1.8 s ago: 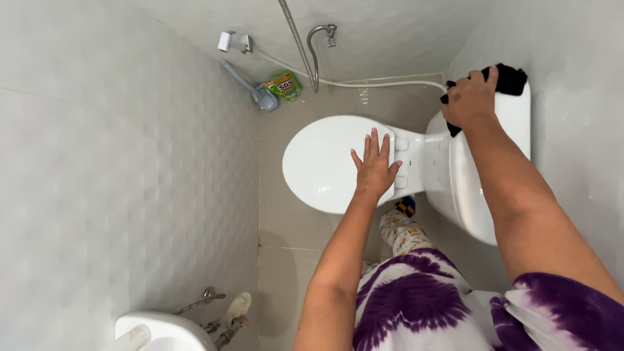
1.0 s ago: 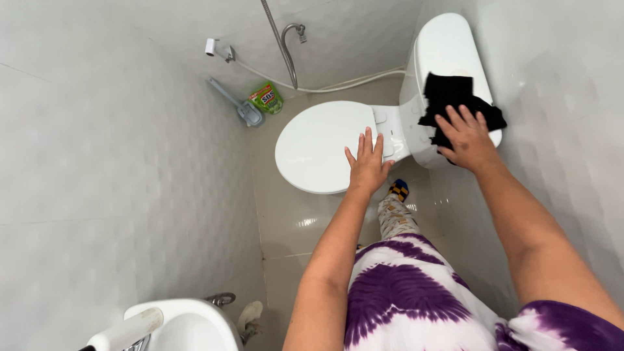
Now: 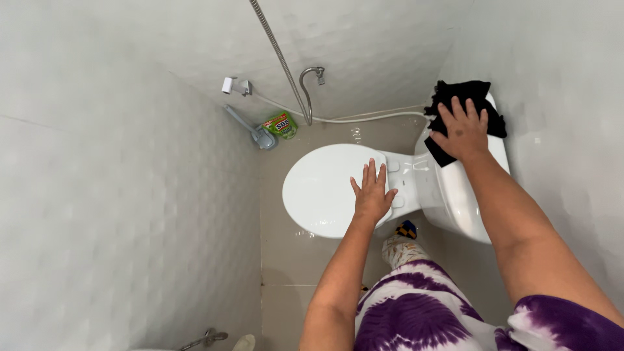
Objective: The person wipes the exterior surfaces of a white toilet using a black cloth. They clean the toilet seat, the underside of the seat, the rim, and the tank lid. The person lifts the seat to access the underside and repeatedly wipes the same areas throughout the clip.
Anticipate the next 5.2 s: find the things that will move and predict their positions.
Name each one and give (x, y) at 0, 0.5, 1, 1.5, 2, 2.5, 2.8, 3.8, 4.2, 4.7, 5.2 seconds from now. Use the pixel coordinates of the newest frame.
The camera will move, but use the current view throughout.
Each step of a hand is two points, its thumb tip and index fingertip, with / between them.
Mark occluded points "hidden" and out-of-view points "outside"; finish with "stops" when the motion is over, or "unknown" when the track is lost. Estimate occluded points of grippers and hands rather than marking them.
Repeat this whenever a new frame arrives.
black cloth: (465, 109) (477, 118) (491, 182) (472, 165) (460, 108) (443, 112) (427, 170) (452, 111) (441, 111) (431, 177) (475, 187)
left hand: (395, 191)/(382, 165) (409, 195)/(396, 168) (408, 233)/(399, 203) (397, 231)/(387, 201) (391, 191)/(378, 165) (391, 189)/(378, 165) (380, 219)/(366, 193) (379, 197)/(363, 174) (387, 192)/(372, 171) (393, 225)/(381, 198) (400, 237)/(391, 206)
right hand: (431, 136)/(442, 104) (458, 125)/(490, 102) (471, 190)/(498, 170) (445, 205)/(445, 176) (434, 139)/(432, 116) (428, 146)/(433, 138) (438, 201)/(438, 191) (435, 124)/(429, 106) (433, 154)/(428, 135) (438, 209)/(431, 197) (450, 220)/(452, 194)

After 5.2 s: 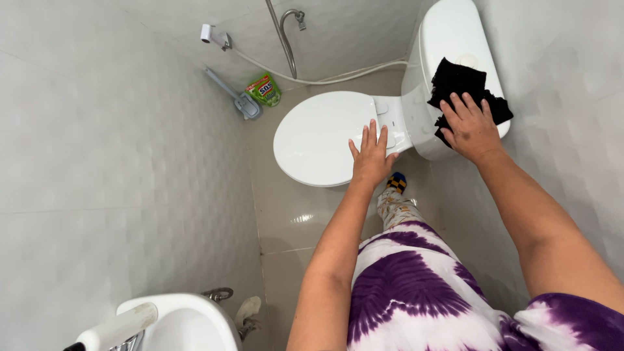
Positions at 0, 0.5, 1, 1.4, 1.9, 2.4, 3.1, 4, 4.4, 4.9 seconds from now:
black cloth: (464, 92) (442, 50) (459, 29) (474, 82) (481, 98) (470, 79) (452, 19) (475, 96) (457, 68) (424, 62)
left hand: (397, 156)/(385, 126) (384, 128)/(370, 102) (385, 118)/(374, 96) (398, 144)/(389, 121) (388, 157)/(379, 133) (398, 137)/(388, 112) (392, 107)/(380, 87) (384, 165)/(374, 142) (374, 154)/(363, 132) (369, 136)/(357, 117)
right hand: (443, 131)/(443, 102) (420, 86)/(413, 61) (448, 44)/(461, 17) (466, 93)/(484, 68) (462, 149)/(470, 103) (433, 116)/(451, 70) (426, 35)/(446, 4) (446, 135)/(461, 88) (433, 109)/(431, 70) (413, 97)/(409, 77)

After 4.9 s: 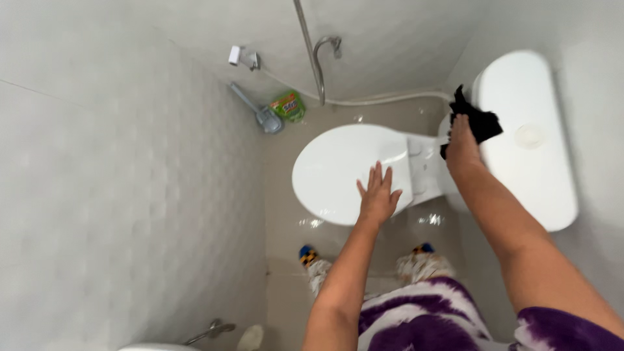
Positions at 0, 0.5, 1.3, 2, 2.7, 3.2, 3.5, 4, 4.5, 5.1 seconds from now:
black cloth: (473, 121) (477, 119) (480, 118) (413, 172) (426, 183) (429, 176) (427, 164) (423, 171) (422, 173) (424, 177)
left hand: (399, 192)/(388, 168) (370, 183)/(363, 159) (378, 186)/(371, 164) (377, 193)/(372, 173) (387, 202)/(386, 169) stops
right hand: (456, 158)/(453, 134) (471, 144)/(467, 115) (459, 145)/(460, 118) (405, 181)/(414, 165) (418, 190)/(424, 174) (420, 181)/(431, 167) (421, 174)/(431, 157) (418, 179)/(422, 163) (412, 183)/(421, 165) (418, 185)/(424, 166)

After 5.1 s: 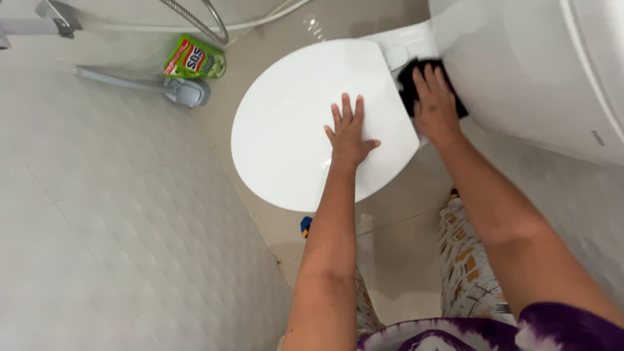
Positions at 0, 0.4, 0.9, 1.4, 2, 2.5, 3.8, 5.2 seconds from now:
black cloth: (425, 86) (423, 110) (425, 92) (420, 66) (424, 86) (393, 122) (332, 129) (304, 127)
left hand: (379, 145)/(360, 95) (381, 144)/(361, 94) (382, 148)/(363, 97) (379, 142)/(360, 92) (376, 139)/(356, 90) (339, 143)/(324, 113) (262, 164)/(243, 143) (258, 203)/(240, 179)
right hand: (420, 101)/(419, 68) (432, 128)/(423, 102) (428, 108)/(427, 82) (422, 89)/(415, 59) (427, 106)/(418, 85) (386, 140)/(395, 105) (331, 164)/(318, 128) (292, 159)/(283, 122)

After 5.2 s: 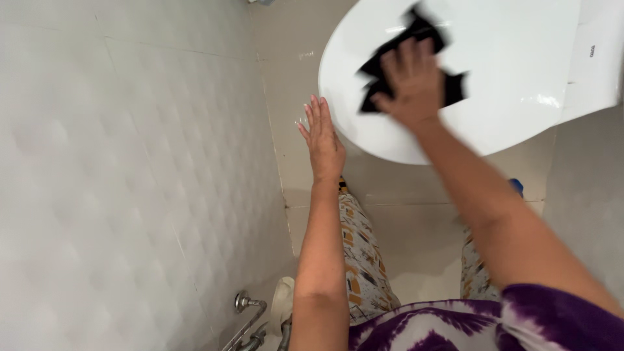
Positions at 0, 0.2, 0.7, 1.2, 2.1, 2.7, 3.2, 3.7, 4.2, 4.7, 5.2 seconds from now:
black cloth: (409, 66) (376, 114) (524, 80) (460, 129) outside outside outside outside outside outside outside
white toilet lid: (444, 63) (444, 63) (444, 63) (438, 67) (508, 73) outside outside outside outside outside outside
left hand: (326, 133)/(322, 99) (328, 139)/(325, 101) (348, 126)/(322, 115) (337, 119)/(329, 115) (400, 108)/(396, 106) outside outside outside outside outside outside
right hand: (376, 99)/(389, 51) (360, 155)/(351, 119) (481, 100)/(520, 63) (442, 159)/(438, 121) outside outside outside outside outside outside outside

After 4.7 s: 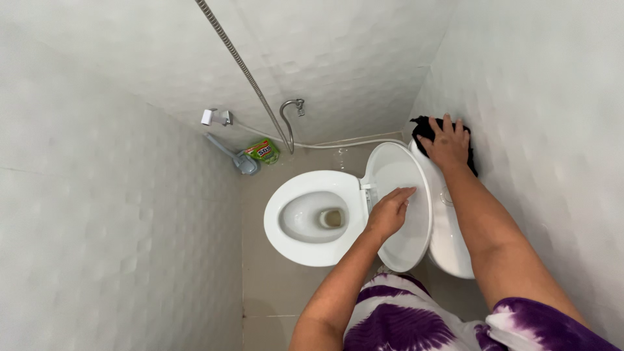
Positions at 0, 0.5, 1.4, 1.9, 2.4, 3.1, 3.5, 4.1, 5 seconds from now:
black cloth: (442, 137) (452, 162) (467, 225) (453, 160) (454, 160) (467, 241) (464, 224) (446, 147) (466, 231)
left hand: (405, 203)/(414, 189) (393, 220)/(401, 202) (383, 253)/(400, 238) (390, 219)/(405, 202) (377, 218)/(389, 201) (369, 266)/(383, 249) (374, 253)/(387, 236) (396, 214)/(416, 197) (373, 260)/(390, 245)
right hand: (418, 138)/(432, 118) (423, 184)/(429, 160) (436, 239)/(452, 214) (430, 170)/(445, 147) (438, 172)/(455, 151) (441, 253)/(464, 230) (436, 230)/(453, 205) (421, 156)/(435, 134) (449, 236)/(474, 216)

